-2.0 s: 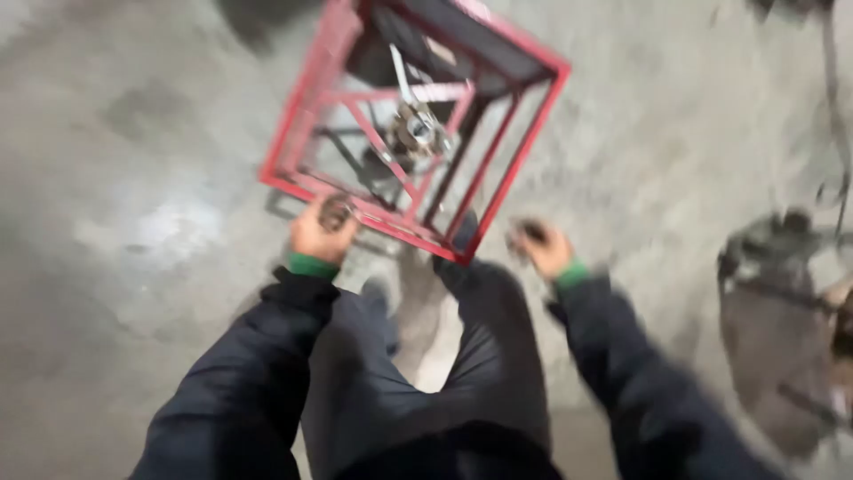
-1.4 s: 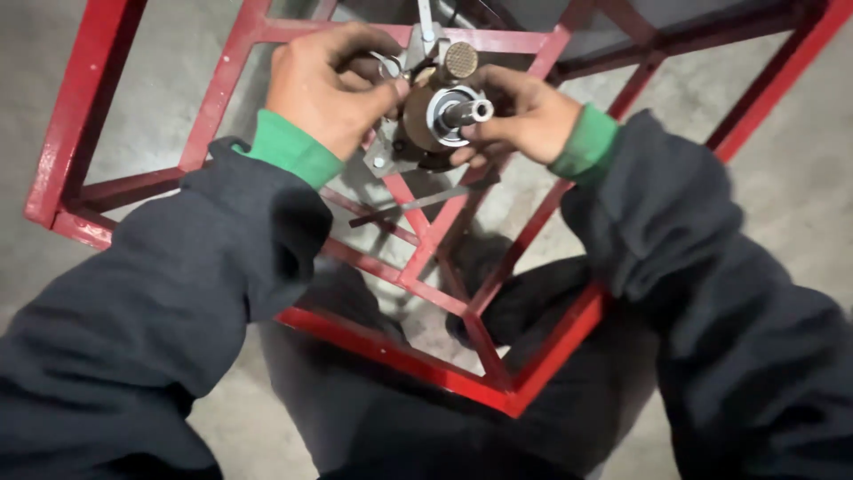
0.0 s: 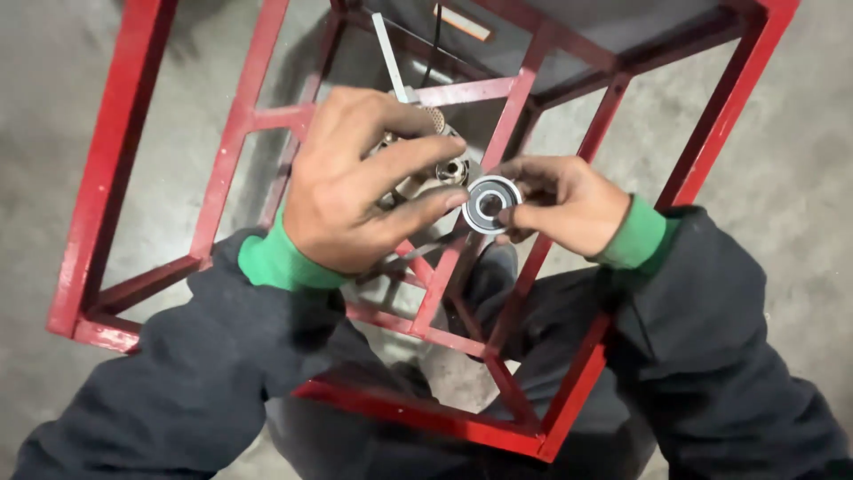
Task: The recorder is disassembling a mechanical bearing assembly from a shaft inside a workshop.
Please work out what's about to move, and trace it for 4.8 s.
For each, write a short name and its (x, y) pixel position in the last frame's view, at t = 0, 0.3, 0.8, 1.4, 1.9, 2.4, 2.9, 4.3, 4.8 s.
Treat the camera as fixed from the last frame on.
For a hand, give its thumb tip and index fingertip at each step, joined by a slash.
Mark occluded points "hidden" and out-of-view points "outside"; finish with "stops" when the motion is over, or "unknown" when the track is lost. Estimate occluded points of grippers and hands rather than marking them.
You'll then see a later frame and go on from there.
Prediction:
round metal bearing housing: (492, 205) (488, 207) (504, 162) (518, 137) (500, 154) (470, 152) (449, 167) (445, 164) (454, 164)
left hand: (460, 199)/(455, 148) (458, 193)/(456, 139) (470, 181)/(466, 125) (464, 154)/(443, 106) (462, 169)/(435, 106) (454, 179)/(436, 129) (451, 178)/(437, 132) (430, 140)/(410, 139) (440, 147)/(428, 155)
right hand: (512, 217)/(490, 184) (504, 219)/(486, 185) (519, 174)/(503, 139) (539, 155)/(512, 99) (527, 176)/(492, 113) (501, 161)/(464, 113) (463, 186)/(439, 131) (468, 155)/(442, 146) (478, 160)/(448, 142)

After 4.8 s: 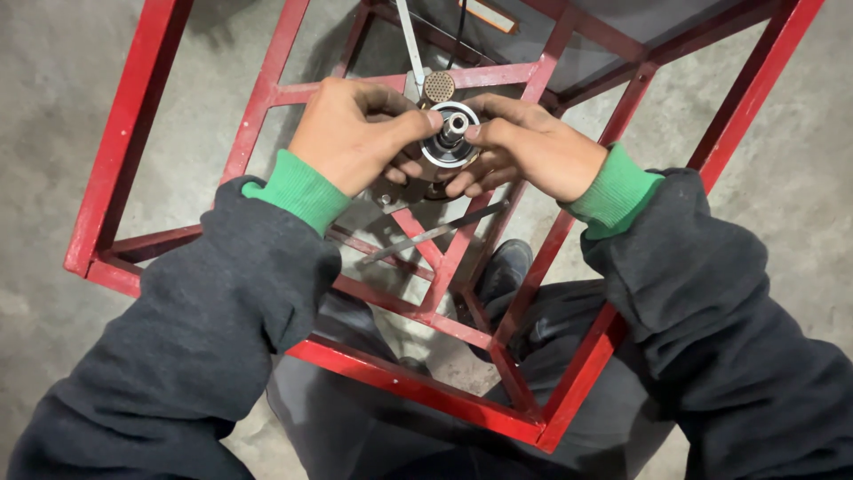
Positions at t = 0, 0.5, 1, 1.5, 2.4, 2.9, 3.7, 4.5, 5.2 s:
left hand: (433, 117)/(423, 128) (441, 117)/(435, 127) (434, 122)/(436, 120) (428, 126)/(432, 121) (431, 112)/(443, 127) stops
right hand: (473, 129)/(444, 115) (483, 131)/(449, 111) (478, 137)/(446, 114) (474, 138)/(445, 119) (488, 121)/(456, 114) (485, 125)/(454, 115) stops

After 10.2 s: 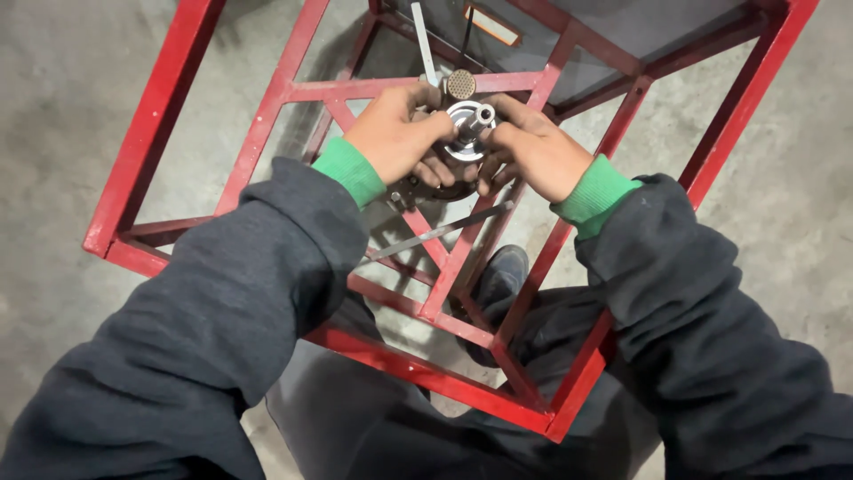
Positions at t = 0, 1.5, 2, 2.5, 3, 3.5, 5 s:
left hand: (452, 122)/(456, 115) (444, 116)/(457, 112) (447, 122)/(454, 131) (450, 132)/(457, 137) (453, 132)/(456, 141) (455, 136)/(455, 137) (453, 141)/(452, 142)
right hand: (493, 136)/(468, 116) (480, 124)/(459, 106) (483, 129)/(471, 115) (491, 125)/(476, 121) (491, 134)/(476, 123) (488, 143)/(477, 126) (483, 153)/(470, 136)

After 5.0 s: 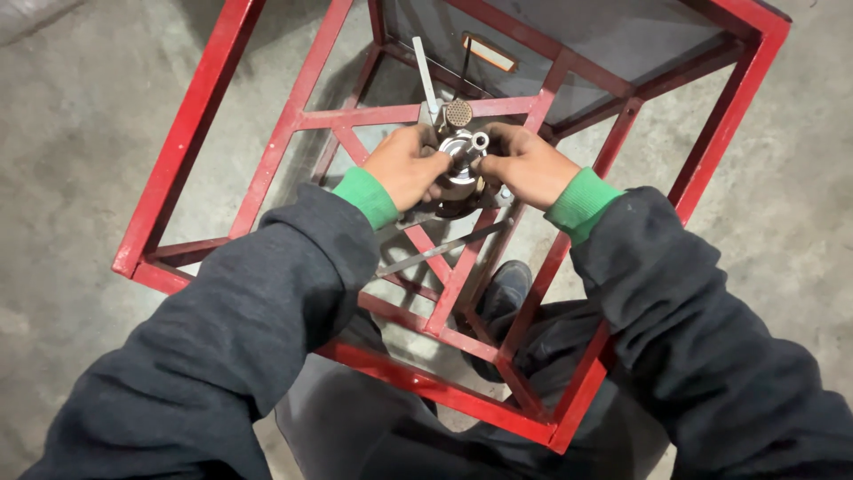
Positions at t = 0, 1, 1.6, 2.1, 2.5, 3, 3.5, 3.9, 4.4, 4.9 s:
left hand: (447, 154)/(446, 155) (451, 158)/(450, 154) (455, 158)/(454, 156) (450, 154)/(453, 164) (453, 148)/(456, 134) (457, 162)/(463, 133) (457, 162)/(461, 134) (454, 158)/(462, 133) (458, 159)/(462, 132) (446, 151)/(450, 163)
right hand: (477, 166)/(464, 149) (482, 169)/(467, 150) (485, 163)/(471, 147) (503, 140)/(493, 152) (485, 153)/(474, 137) (483, 160)/(475, 137) (480, 160)/(475, 139) (477, 161)/(470, 139) (479, 159)/(473, 139) (484, 145)/(475, 151)

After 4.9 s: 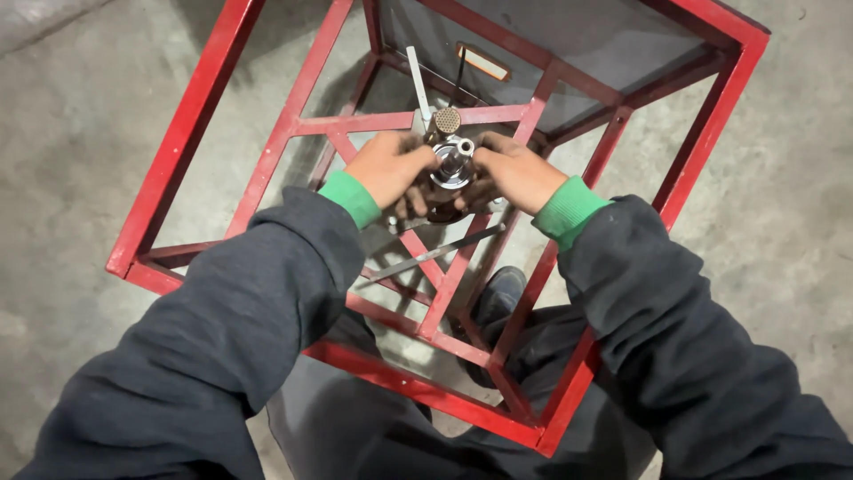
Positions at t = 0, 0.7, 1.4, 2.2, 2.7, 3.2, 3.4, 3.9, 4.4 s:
round metal bearing housing: (450, 165) (445, 161) (449, 149) (441, 146) (443, 143) (448, 137) stops
left hand: (433, 160)/(437, 172) (427, 148)/(435, 165) (431, 137)/(434, 158) (420, 119)/(433, 135) (429, 124)/(434, 134) (433, 129)/(428, 150) (432, 131)/(430, 151) (430, 137)/(431, 149) (437, 138)/(438, 148)
right hand: (469, 154)/(461, 160) (473, 134)/(461, 132) (472, 138)/(454, 126) (473, 124)/(456, 117) (465, 147)/(443, 126) (462, 140)/(449, 119) (457, 146)/(442, 119) (454, 145)/(446, 125) (463, 143)/(456, 131)

